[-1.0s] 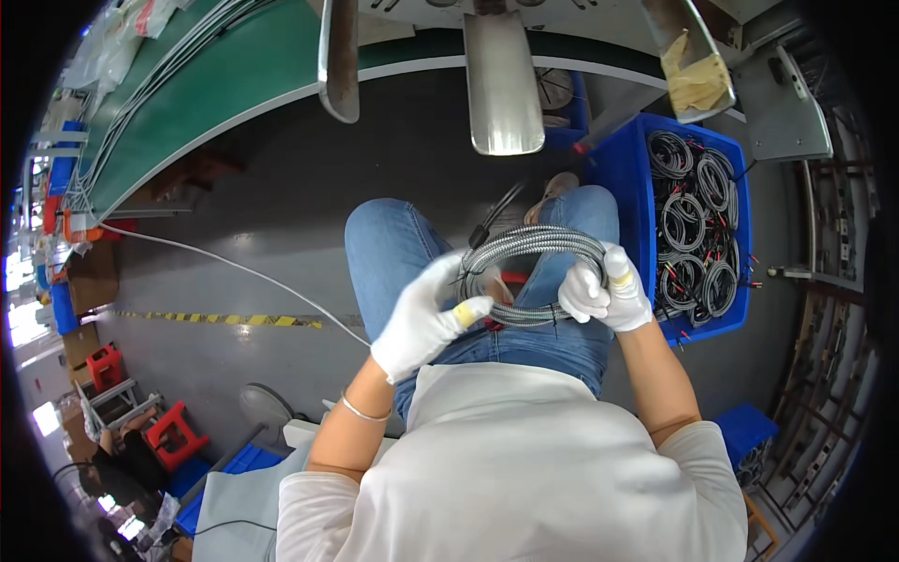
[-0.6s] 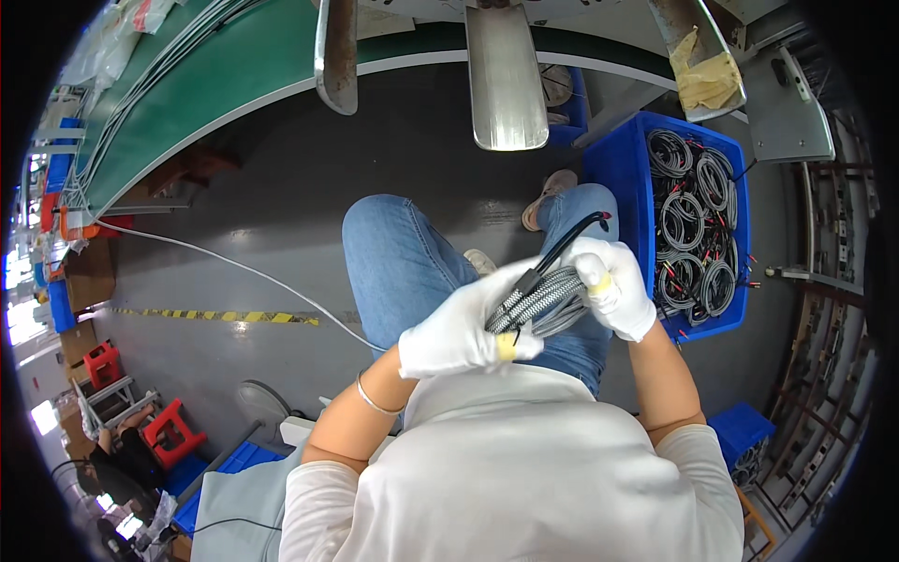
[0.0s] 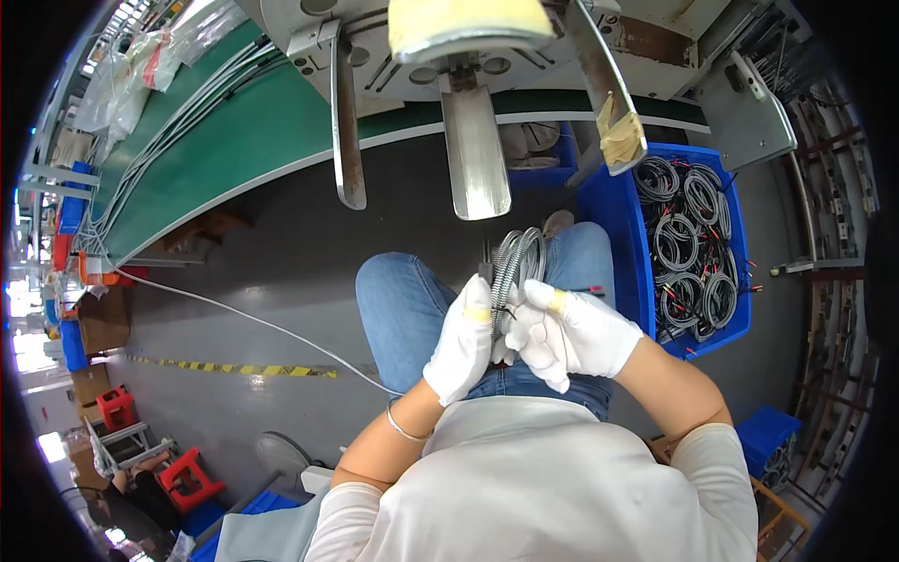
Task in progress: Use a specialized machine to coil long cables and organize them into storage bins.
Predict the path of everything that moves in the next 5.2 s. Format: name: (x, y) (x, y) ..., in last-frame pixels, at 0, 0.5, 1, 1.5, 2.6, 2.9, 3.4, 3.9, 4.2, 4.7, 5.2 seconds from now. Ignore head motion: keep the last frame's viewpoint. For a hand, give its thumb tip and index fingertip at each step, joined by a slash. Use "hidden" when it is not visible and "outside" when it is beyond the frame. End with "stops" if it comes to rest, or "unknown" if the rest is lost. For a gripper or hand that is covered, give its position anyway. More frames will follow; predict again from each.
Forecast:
coiled silver armored cable: (517, 278) (502, 293) (501, 297) (500, 283) (510, 293) (506, 287) (505, 281) (467, 293) (494, 307) (495, 332) (519, 340)
left hand: (479, 279)/(511, 295) (496, 312)/(503, 322) (484, 291)/(513, 312) (510, 322)/(507, 291) (523, 328)/(522, 302) (507, 302)/(514, 312) (513, 298)/(515, 290) (402, 256)/(439, 259) (494, 353)/(473, 298) (513, 363)/(493, 350) (522, 385)/(510, 395)
right hand: (531, 280)/(513, 347) (504, 324)/(510, 353) (524, 323)/(530, 334) (523, 310)/(506, 352) (527, 326)/(532, 360) (528, 322)/(532, 316) (511, 319)/(514, 341) (513, 339)/(509, 321) (522, 347)/(510, 324) (522, 349)/(513, 317) (512, 315)/(509, 291)

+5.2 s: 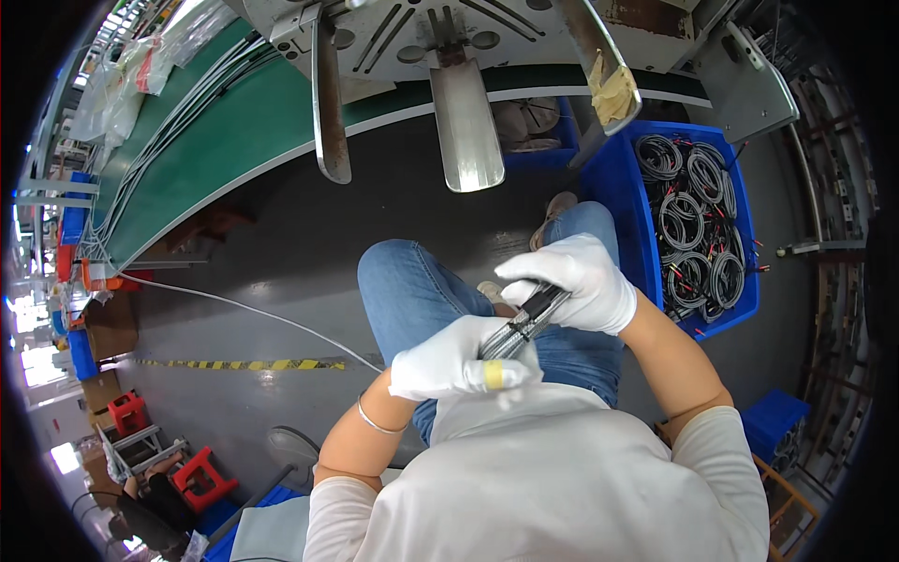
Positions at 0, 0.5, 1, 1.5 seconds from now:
coiled silver armored cable: (523, 320) (467, 277) (458, 273) (465, 275)
left hand: (527, 367)/(515, 378) (533, 319)/(509, 311) (505, 315)/(494, 306) (513, 320)/(500, 307)
right hand: (514, 295)/(511, 270) (550, 268)/(541, 266) (518, 303)/(521, 327) (540, 323)/(549, 305)

